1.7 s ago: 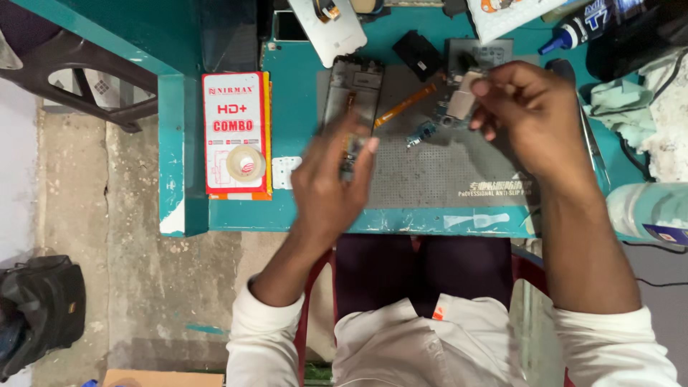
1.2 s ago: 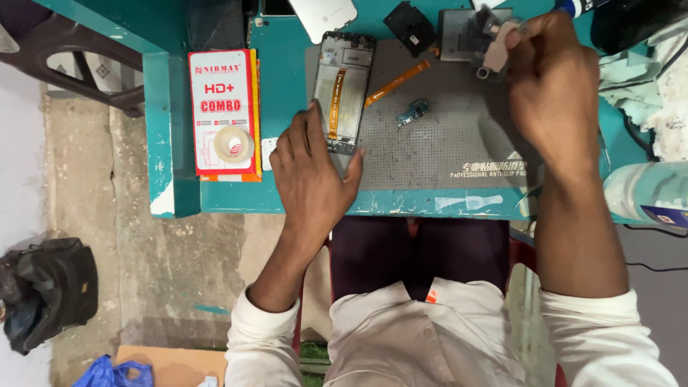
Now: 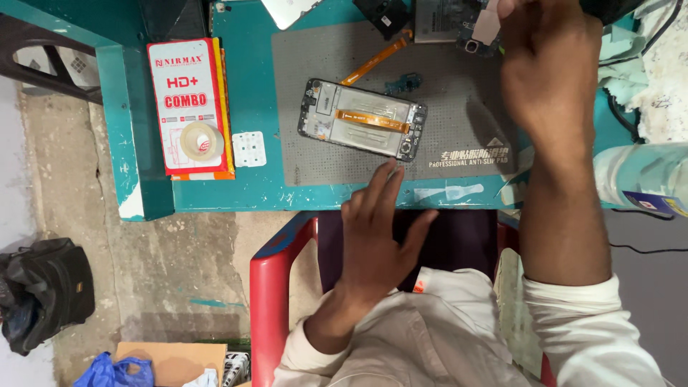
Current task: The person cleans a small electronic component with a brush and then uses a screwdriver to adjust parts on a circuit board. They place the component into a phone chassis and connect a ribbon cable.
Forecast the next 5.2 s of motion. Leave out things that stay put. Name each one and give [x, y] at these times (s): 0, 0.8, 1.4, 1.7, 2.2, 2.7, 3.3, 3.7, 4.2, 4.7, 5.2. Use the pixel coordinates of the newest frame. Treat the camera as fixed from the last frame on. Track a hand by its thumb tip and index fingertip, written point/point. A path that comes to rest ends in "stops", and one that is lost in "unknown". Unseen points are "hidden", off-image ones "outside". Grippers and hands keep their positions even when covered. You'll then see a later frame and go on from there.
phone chassis: [362, 119] [391, 125] [388, 148] [385, 149] [375, 146] [373, 145] [363, 139] [358, 140] [349, 132] stops
phone motherboard: [484, 26] [393, 187] [452, 144] [448, 144] [456, 140] [399, 145] [366, 145] [369, 141] [390, 132] [365, 138] [354, 137]
orange ribbon cable with white print: [372, 120] [395, 145] stops
left hand: [429, 213]/[393, 167] [365, 161]/[347, 90] [374, 191]/[357, 125] [372, 193]/[355, 127] [372, 184]/[351, 125] [362, 186]/[339, 119] [358, 182]/[338, 124] [358, 182]/[340, 126] [354, 172]/[335, 132] [347, 160]/[337, 148] [339, 153]/[328, 150]
right hand: outside/[516, 8] [400, 191]/[411, 177] [466, 149]/[466, 142] [461, 148]/[461, 129] [523, 128]/[467, 120] [403, 166]/[416, 137] [373, 176]/[378, 146] [370, 167]/[381, 133] [424, 97]/[402, 110] [387, 135]/[373, 116] [371, 186]/[368, 136]

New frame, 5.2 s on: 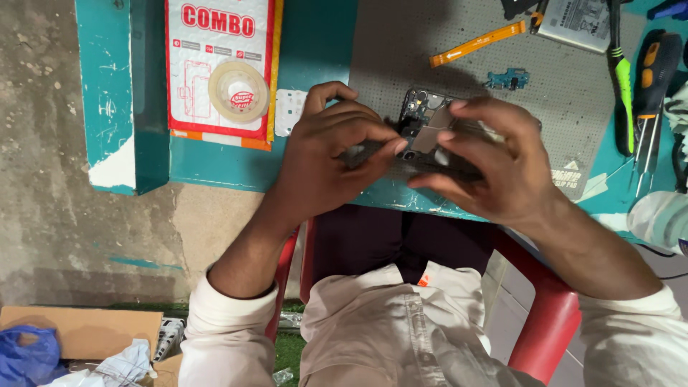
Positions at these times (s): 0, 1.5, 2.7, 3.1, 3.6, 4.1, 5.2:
orange ribbon cable with white print: [452, 149] [452, 149] [482, 140] [458, 142] hidden hidden hidden
left hand: [403, 149]/[393, 143] [408, 168]/[415, 102] [407, 166]/[419, 114] [410, 174]/[418, 121] [410, 177]/[409, 138] [407, 178]/[400, 146] [404, 176]/[396, 139]
right hand: [418, 190]/[446, 135] [424, 180]/[437, 131] [477, 151]/[490, 132] [434, 193]/[446, 125] [429, 171]/[440, 135] [424, 177]/[443, 138] [417, 174]/[431, 140]

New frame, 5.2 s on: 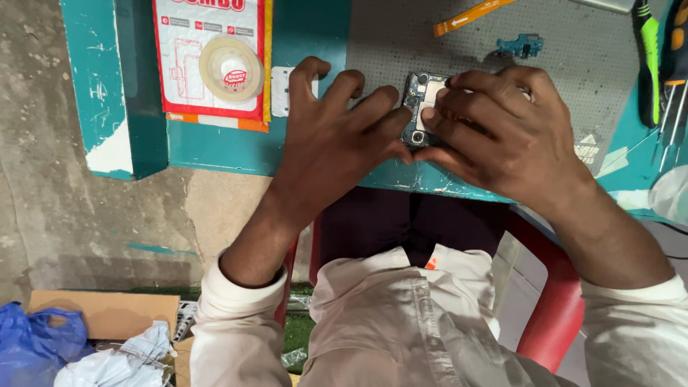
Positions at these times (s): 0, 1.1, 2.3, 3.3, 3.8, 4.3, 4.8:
phone chassis: [451, 114] [452, 115] [453, 111] [456, 110] [455, 125] [468, 116] [472, 112]
left hand: [405, 156]/[395, 117] [400, 147]/[401, 120] [407, 143]/[402, 125] [410, 146]/[404, 130] [421, 161]/[432, 90] [418, 161]/[422, 82] [412, 156]/[418, 84]
right hand: [418, 154]/[432, 116] [422, 150]/[442, 116] [439, 129]/[442, 113] [435, 129]/[444, 111] [469, 118]/[463, 110] [462, 138]/[460, 129] [448, 140]/[448, 136]

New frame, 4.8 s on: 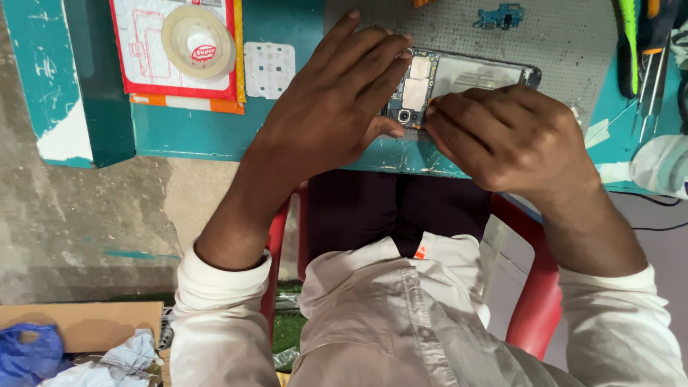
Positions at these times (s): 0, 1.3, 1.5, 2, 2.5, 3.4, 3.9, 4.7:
orange ribbon cable with white print: [432, 103] [436, 104] [440, 103] [463, 100] [446, 98] [478, 105] [473, 105] [523, 104]
left hand: [400, 137]/[403, 60] [403, 147]/[402, 70] [403, 148]/[405, 69] [402, 149]/[407, 68] [406, 145]/[406, 66] [406, 141]/[407, 68] [412, 142]/[405, 63] [414, 142]/[406, 59]
right hand: [437, 118]/[437, 113] [435, 113]/[444, 113] [429, 118]/[440, 119] [426, 120]/[441, 120] [419, 155]/[434, 138] [415, 169]/[426, 138] [416, 167]/[428, 132] [423, 147]/[505, 81]

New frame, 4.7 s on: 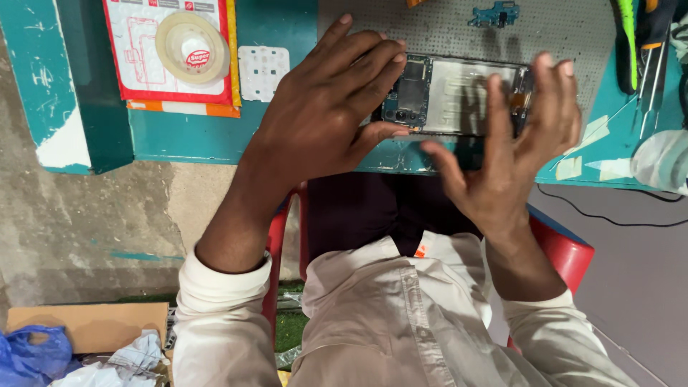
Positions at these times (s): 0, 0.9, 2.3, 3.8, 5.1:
orange ribbon cable with white print: [516, 100] [468, 101] [457, 100] [474, 103] [465, 101]
left hand: [408, 140]/[399, 57] [408, 140]/[398, 62] [402, 152]/[398, 67] [404, 131]/[411, 93] [397, 129]/[406, 93]
right hand: [419, 145]/[498, 77] [404, 184]/[412, 139] [447, 111]/[462, 98] [438, 120]/[443, 102] [413, 155]/[423, 137]

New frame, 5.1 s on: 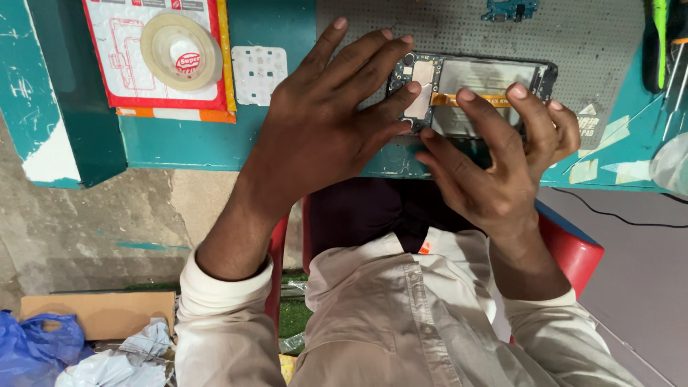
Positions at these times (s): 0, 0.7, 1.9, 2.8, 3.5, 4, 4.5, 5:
phone chassis: [471, 95] [471, 98] [462, 96] [492, 113] [488, 83] [521, 50] [521, 58] [531, 71]
phone motherboard: [417, 91] [417, 94] [410, 94] [445, 90] [453, 61] outside outside [570, 1]
orange ribbon cable with white print: [477, 100] [481, 102] [478, 101] [500, 122] [514, 102] [526, 85] [505, 88] [516, 105]
left hand: [400, 132]/[409, 95] [401, 136]/[410, 95] [400, 147]/[402, 93] [424, 109]/outside [415, 76]/[435, 27] [455, 33]/outside [481, 39]/outside [482, 41]/outside
right hand: [418, 157]/[430, 138] [414, 156]/[440, 147] [411, 150]/[427, 140] [444, 146]/[627, 38] [463, 74]/[477, 14] [533, 26]/outside [574, 6]/outside [560, 20]/outside

